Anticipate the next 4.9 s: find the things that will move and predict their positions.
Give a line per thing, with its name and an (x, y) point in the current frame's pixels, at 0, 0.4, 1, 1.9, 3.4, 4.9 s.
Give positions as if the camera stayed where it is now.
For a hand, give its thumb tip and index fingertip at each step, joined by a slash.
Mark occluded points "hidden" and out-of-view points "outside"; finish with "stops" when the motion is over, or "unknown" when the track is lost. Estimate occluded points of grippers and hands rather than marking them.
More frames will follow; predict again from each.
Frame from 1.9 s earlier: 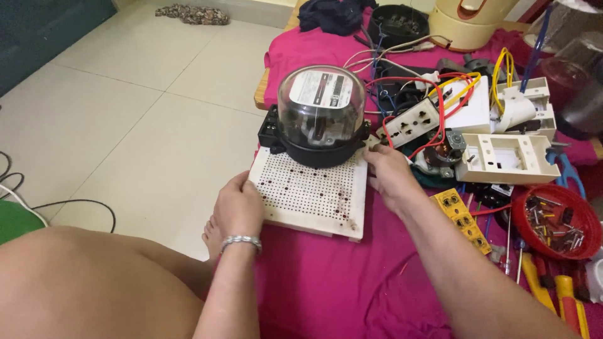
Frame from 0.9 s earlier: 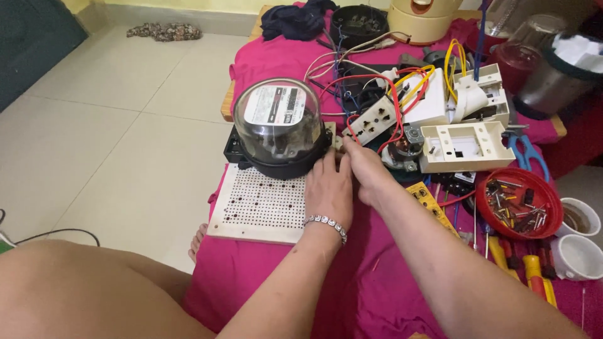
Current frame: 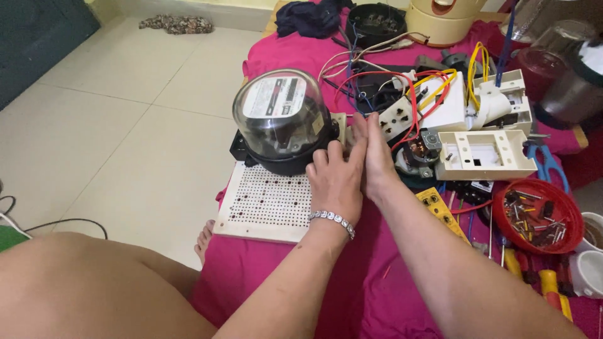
white switch box with rectangular cutout: (485, 155) (485, 155) (485, 155) (485, 155) (485, 155) (427, 222)
left hand: (345, 182)/(364, 143) (342, 186)/(363, 141) (240, 182)/(219, 170) (244, 195)/(226, 201) (311, 202)/(271, 181) (462, 324)/(401, 220)
right hand: (378, 110)/(360, 110) (383, 102)/(360, 98) (329, 196)/(346, 176) (345, 301)/(352, 252) (393, 265)/(382, 252) (529, 262)/(470, 274)

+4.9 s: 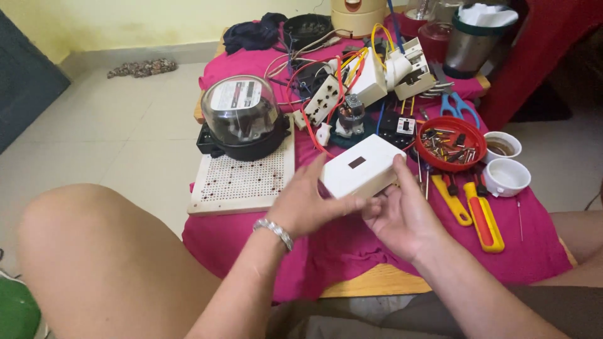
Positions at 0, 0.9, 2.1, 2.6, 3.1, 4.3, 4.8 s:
white switch box with rectangular cutout: (363, 169) (364, 185) (374, 209) (378, 218) stops
left hand: (365, 202)/(325, 156) (343, 221)/(331, 166) (341, 244)/(342, 185) (348, 255)/(346, 191) stops
right hand: (400, 150)/(378, 180) (413, 189)/(417, 183) (499, 178)/(501, 171) (505, 176)/(513, 176) (502, 174)/(500, 169) (504, 166)/(511, 164) (504, 173)/(510, 168)

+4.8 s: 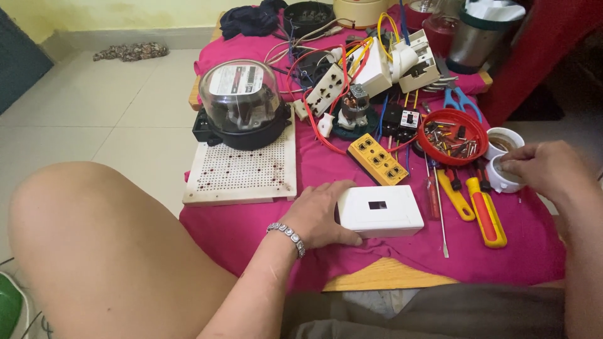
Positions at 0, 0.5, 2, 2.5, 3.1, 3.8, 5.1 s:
left hand: (354, 247)/(350, 182) (353, 246)/(349, 183) (353, 246)/(349, 183) (354, 246)/(350, 183) (354, 247)/(349, 182) (362, 255)/(351, 179) (369, 242)/(344, 194)
right hand: (508, 169)/(514, 165) (510, 165)/(518, 164) (516, 158)/(521, 158) (512, 158)/(521, 161) (508, 160)/(519, 158) (514, 158)/(526, 160) (392, 190)/(389, 186)

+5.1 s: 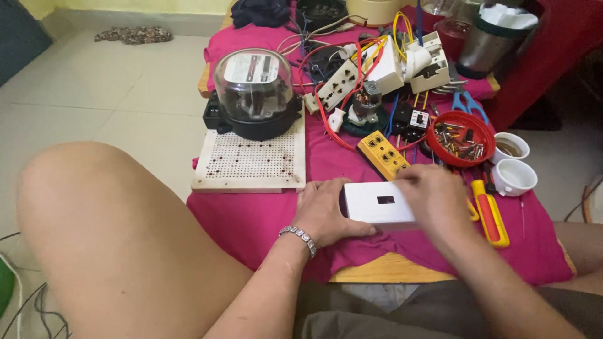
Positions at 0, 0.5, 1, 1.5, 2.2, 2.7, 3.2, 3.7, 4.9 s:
white switch box with rectangular cutout: (384, 205) (377, 205) (369, 202) (363, 208) (362, 204) (384, 203) stops
left hand: (375, 232)/(350, 186) (376, 231)/(350, 185) (373, 229)/(347, 186) (372, 235)/(349, 187) (368, 233)/(347, 185) (365, 237)/(345, 183) (364, 237)/(345, 184) (365, 235)/(345, 184) (367, 231)/(346, 184)
right hand: (398, 183)/(394, 179) (383, 180)/(384, 177) (368, 183)/(365, 178) (358, 194)/(357, 189) (358, 199)/(356, 196) (424, 218)/(422, 214) (431, 211)/(432, 207) (416, 200)/(416, 198) (405, 195)/(405, 191)

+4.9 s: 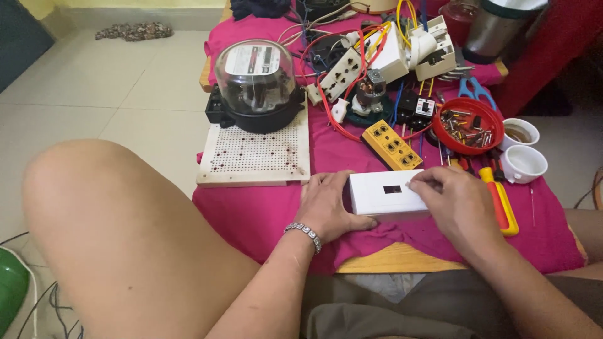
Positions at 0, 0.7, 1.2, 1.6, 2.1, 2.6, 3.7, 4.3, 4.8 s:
white switch box with rectangular cutout: (391, 194) (373, 194) (375, 195) (378, 195) (383, 196) (399, 197) (405, 176) (375, 180) (363, 183)
small grey scrubbing pad: (409, 186) hidden hidden hidden hidden hidden (435, 159) (392, 186) hidden
left hand: (376, 223)/(354, 176) (376, 225)/(355, 175) (376, 225)/(354, 176) (378, 225)/(354, 175) (379, 225)/(356, 176) (389, 211)/(361, 178) (383, 202)/(385, 161) (378, 204)/(367, 171) (377, 203)/(365, 171)
right hand: (414, 187)/(414, 183) (375, 179)/(375, 175) (379, 179)/(379, 175) (382, 172)/(383, 169) (387, 172)/(390, 169) (428, 174)/(429, 171) (438, 168)/(440, 152) (371, 185)/(373, 183) (361, 172)/(364, 171)

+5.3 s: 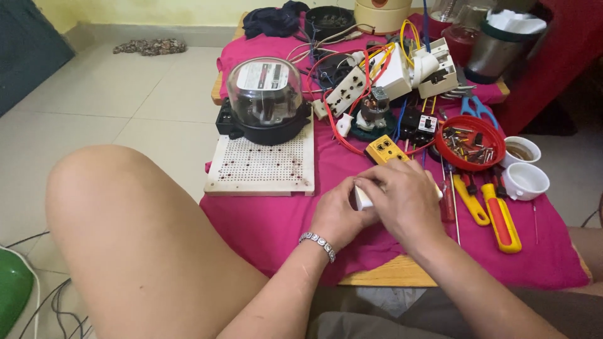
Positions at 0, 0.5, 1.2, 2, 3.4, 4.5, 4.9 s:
white switch box with rectangular cutout: (365, 198) (374, 202) (375, 200) (404, 200) (397, 194) (399, 199) (385, 201)
left hand: (376, 214)/(363, 187) (390, 220)/(373, 194) (388, 221)/(375, 193) (389, 227)/(374, 191) (386, 221)/(374, 190) (389, 225)/(371, 190) (384, 224)/(370, 195)
right hand: (359, 184)/(362, 181) (367, 188)/(369, 186) (380, 188)/(381, 186) (435, 201)/(439, 197) (382, 209)/(380, 204) (425, 179)/(432, 178) (395, 183)/(398, 178)

